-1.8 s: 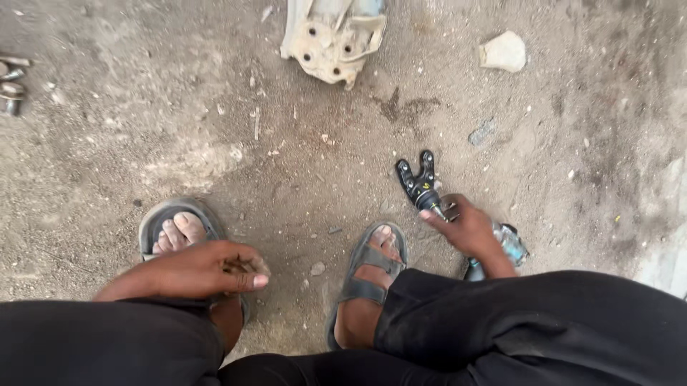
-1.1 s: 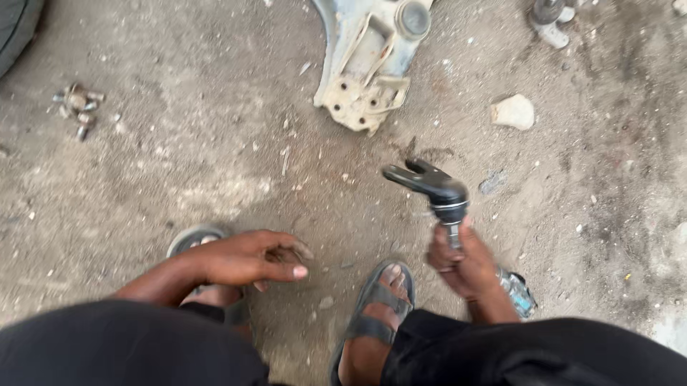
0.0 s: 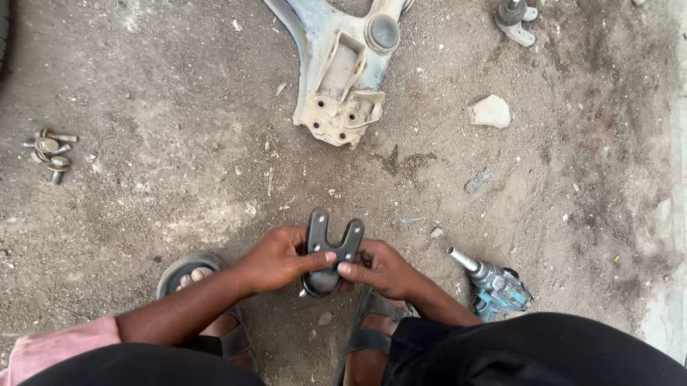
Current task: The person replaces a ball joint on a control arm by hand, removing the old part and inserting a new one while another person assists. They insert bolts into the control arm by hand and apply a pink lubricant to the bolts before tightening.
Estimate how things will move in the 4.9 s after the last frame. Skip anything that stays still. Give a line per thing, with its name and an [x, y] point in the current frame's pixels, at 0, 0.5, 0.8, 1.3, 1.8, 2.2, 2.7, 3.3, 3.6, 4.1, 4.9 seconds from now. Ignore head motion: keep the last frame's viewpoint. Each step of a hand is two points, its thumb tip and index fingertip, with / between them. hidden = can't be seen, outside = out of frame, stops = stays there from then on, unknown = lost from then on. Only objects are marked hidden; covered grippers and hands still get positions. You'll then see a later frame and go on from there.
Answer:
black forked ball joint: [330, 257] [326, 262] [320, 256] [311, 188] [317, 156] [329, 136] [327, 139] [326, 137] [329, 130] [327, 135] [313, 134]
dusty metal control arm: [343, 59] [343, 59] [343, 59] [343, 59] [343, 59] [348, 55] [349, 47] [348, 52] [352, 40] [348, 43] [340, 24]
left hand: [330, 253]/[329, 257] [332, 282]/[334, 250] [324, 232]/[324, 243] [324, 170]/[326, 187] [329, 146]/[332, 141] [340, 128]/[344, 117] [339, 123]/[343, 108] [337, 126]/[341, 108] [343, 122]/[346, 95] [340, 121]/[341, 100] [178, 113]/[184, 104]
right hand: [345, 265]/[334, 262] [360, 239]/[343, 272] [369, 218]/[341, 244] [330, 180]/[315, 190] [331, 154]/[326, 158] [345, 140]/[341, 139] [340, 141]/[336, 132] [337, 142]/[331, 134] [340, 141]/[334, 129] [338, 142]/[335, 137] [369, 180]/[369, 173]

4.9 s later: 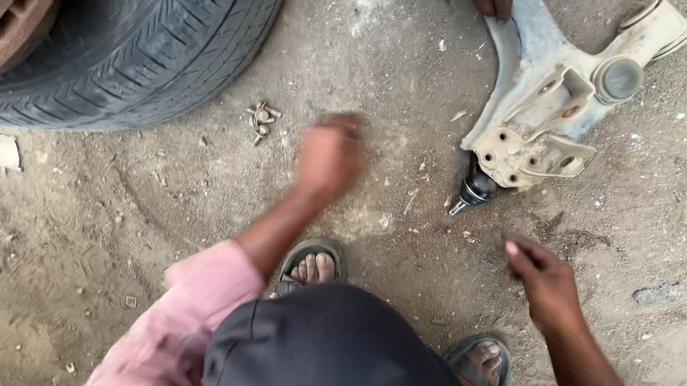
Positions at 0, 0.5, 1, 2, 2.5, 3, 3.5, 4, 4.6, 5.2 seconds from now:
bunch of steel bolts: [262, 120] [266, 110] [245, 114] [492, 59] outside [453, 214] [491, 136] [550, 17] outside [555, 177]
single steel bolt with washer: hidden hidden hidden hidden hidden [610, 166] [623, 144] [636, 120] outside hidden
left hand: [360, 128]/[367, 121] [288, 115]/[265, 83] [259, 115]/[243, 91] [513, 10]/[539, 47] outside [478, 200]/[461, 195] [500, 198]/[453, 192] [597, 26]/[576, 34] outside [619, 144]/[617, 145]
right hand: [511, 251]/[510, 240] [474, 274]/[473, 259] [510, 257]/[504, 243] [484, 112]/[517, 75] unknown

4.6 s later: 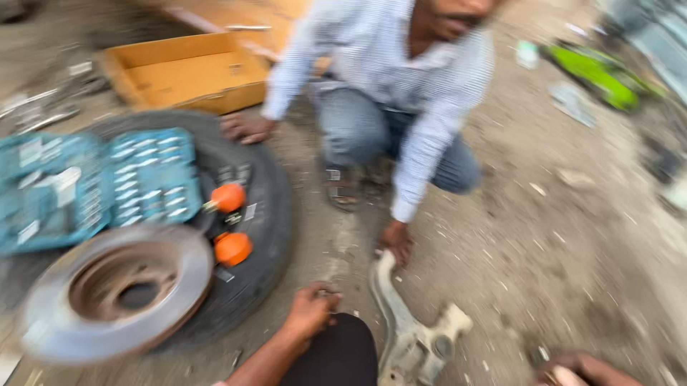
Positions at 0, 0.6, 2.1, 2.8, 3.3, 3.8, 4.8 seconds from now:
bunch of steel bolts: [325, 294] outside outside outside outside outside outside
left hand: [336, 300]/[336, 296] outside outside outside outside outside outside

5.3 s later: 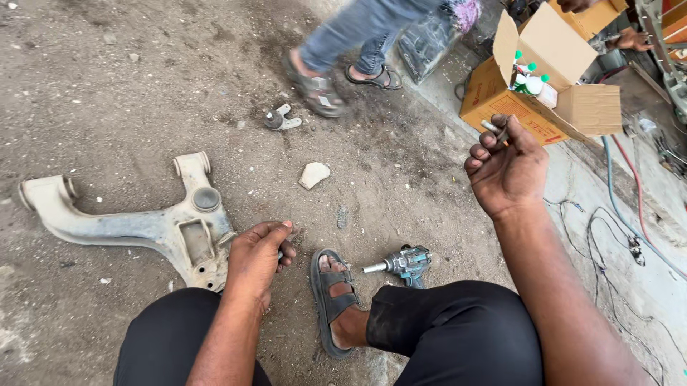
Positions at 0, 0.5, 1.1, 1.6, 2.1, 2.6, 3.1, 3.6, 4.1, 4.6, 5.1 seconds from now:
bunch of steel bolts: [280, 253] [259, 251] [173, 241] [145, 248] [113, 257] [109, 253] [100, 243] [90, 233] [119, 236] [116, 220] [105, 237]
single steel bolt with washer: [496, 130] [449, 123] [235, 154] [169, 173] [153, 196] [134, 219] [132, 214] [132, 193] [156, 188] [121, 210] [107, 218]
left hand: [287, 226]/[294, 232] [265, 224]/[270, 229] [159, 203]/[173, 204] [94, 239]/[109, 230] [98, 231]/[111, 223] [88, 226]/[102, 226] [80, 228]/[97, 225] [65, 212]/[79, 204] [63, 203]/[118, 204] [97, 200]/[113, 195] [98, 218]/[105, 218]
right hand: [515, 119]/[498, 121] [462, 112]/[442, 110] [230, 141]/[219, 152] [165, 154]/[147, 171] [143, 173]/[134, 198] [123, 200]/[113, 224] [122, 198]/[106, 218] [142, 187]/[110, 190] [142, 157]/[137, 188] [125, 198]/[103, 172] [107, 161]/[81, 154]

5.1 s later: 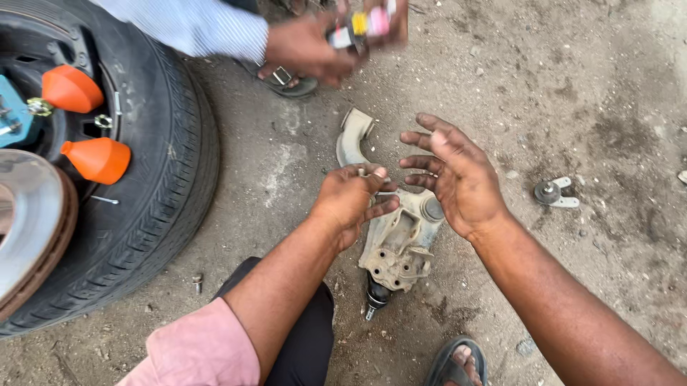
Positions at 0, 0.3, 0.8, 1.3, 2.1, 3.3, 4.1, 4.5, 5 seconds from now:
bunch of steel bolts: [370, 184] [362, 177] [350, 175] [342, 174] [328, 172] [356, 174] [357, 173] [370, 194] [364, 171]
single steel bolt with washer: [389, 175] [380, 174] [367, 172] [365, 168] [367, 168] [395, 168] [399, 170] [399, 172] [406, 168]
left hand: [382, 169]/[381, 172] [387, 165]/[380, 178] [377, 177]/[369, 173] [363, 163]/[356, 168] [363, 166]/[355, 172] [389, 165]/[385, 176] [394, 174]/[387, 173] stops
right hand: [438, 138]/[420, 119] [410, 156]/[414, 123] [388, 172]/[380, 120] [382, 176]/[374, 122] [398, 170]/[366, 128] [421, 211]/[408, 164] [432, 204]/[418, 160] [438, 203]/[426, 163] [446, 194]/[442, 154]

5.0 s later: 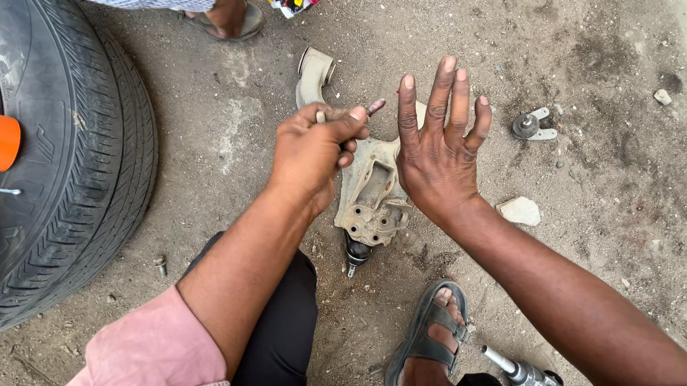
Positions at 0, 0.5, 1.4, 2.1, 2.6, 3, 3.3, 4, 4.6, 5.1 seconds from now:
bunch of steel bolts: [322, 119] [329, 117] [349, 126] [319, 115] [321, 116] [331, 142] [333, 149] [325, 129] [366, 141] [361, 195]
single steel bolt with washer: [370, 109] [370, 106] [375, 119] [371, 104] [369, 105] [369, 102] [373, 107] [369, 114] [397, 163] [396, 196]
left hand: [360, 114]/[350, 118] [369, 122]/[355, 116] [370, 134]/[359, 128] [369, 116]/[356, 114] [368, 120]/[353, 115] [357, 111]/[353, 112] [357, 111]/[360, 117] [356, 116]/[337, 118] [400, 168]/[387, 152] [385, 166]/[378, 193]
right hand: [418, 136]/[410, 89] [433, 134]/[400, 93] [411, 152]/[403, 101] [403, 142]/[385, 97] [421, 135]/[393, 92] [413, 130]/[391, 99] [418, 128]/[389, 99] [434, 124]/[386, 104] [395, 176]/[399, 149] [394, 202]/[399, 181]

